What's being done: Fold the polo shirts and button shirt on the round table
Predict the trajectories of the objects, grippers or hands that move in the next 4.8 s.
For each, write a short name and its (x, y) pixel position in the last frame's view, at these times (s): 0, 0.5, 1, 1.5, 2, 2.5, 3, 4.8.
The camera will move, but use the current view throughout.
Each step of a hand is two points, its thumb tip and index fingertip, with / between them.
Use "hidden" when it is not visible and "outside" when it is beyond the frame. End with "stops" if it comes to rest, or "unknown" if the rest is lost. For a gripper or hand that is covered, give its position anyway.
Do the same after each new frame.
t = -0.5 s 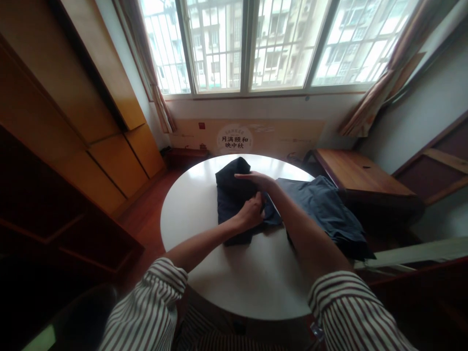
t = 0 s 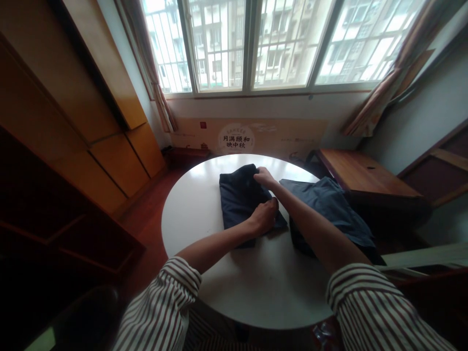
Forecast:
dark navy shirt: (245, 200) (252, 203) (253, 208) (247, 211) (251, 215) (250, 208) (255, 205) (332, 221)
left hand: (270, 214)/(278, 208) (262, 234)/(266, 227) (240, 240)/(246, 228) (236, 242)/(242, 235) (255, 205)/(258, 212) (264, 231)/(272, 230) (230, 187)/(233, 183) (314, 226)/(295, 214)

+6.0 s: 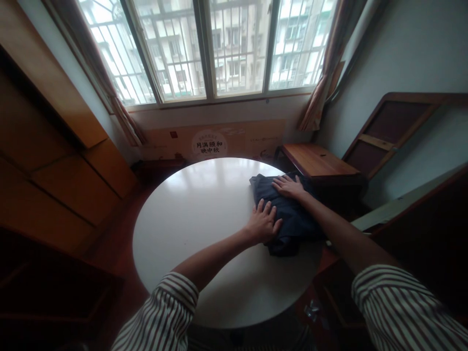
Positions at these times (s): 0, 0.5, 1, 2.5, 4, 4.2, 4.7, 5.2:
dark navy shirt: (290, 213) (288, 204) stops
left hand: (283, 220)/(276, 206) (288, 257)/(295, 225) (285, 242)/(290, 215) (214, 241)/(209, 212) unknown
right hand: (272, 184)/(271, 180) (273, 201)/(281, 190) (274, 195)/(278, 186) (226, 240)/(233, 212) (227, 236)/(233, 211) (226, 237)/(233, 211) (225, 238)/(232, 211) (229, 230)/(229, 235)

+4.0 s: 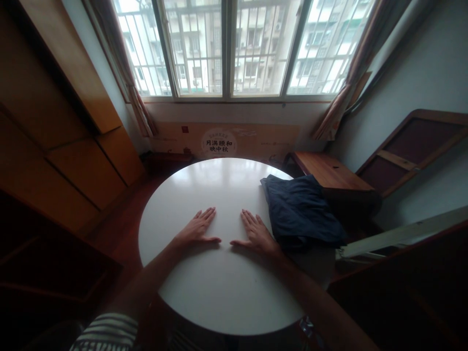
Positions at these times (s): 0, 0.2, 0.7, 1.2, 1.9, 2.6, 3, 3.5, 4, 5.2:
right hand: (233, 239)/(240, 214) (232, 240)/(241, 214) (231, 241)/(240, 214) (236, 233)/(236, 238) (241, 242)/(241, 248) (242, 250)/(243, 256) (242, 252)/(242, 256) (242, 251)/(241, 255) (244, 246)/(245, 250) (246, 248)/(246, 254)

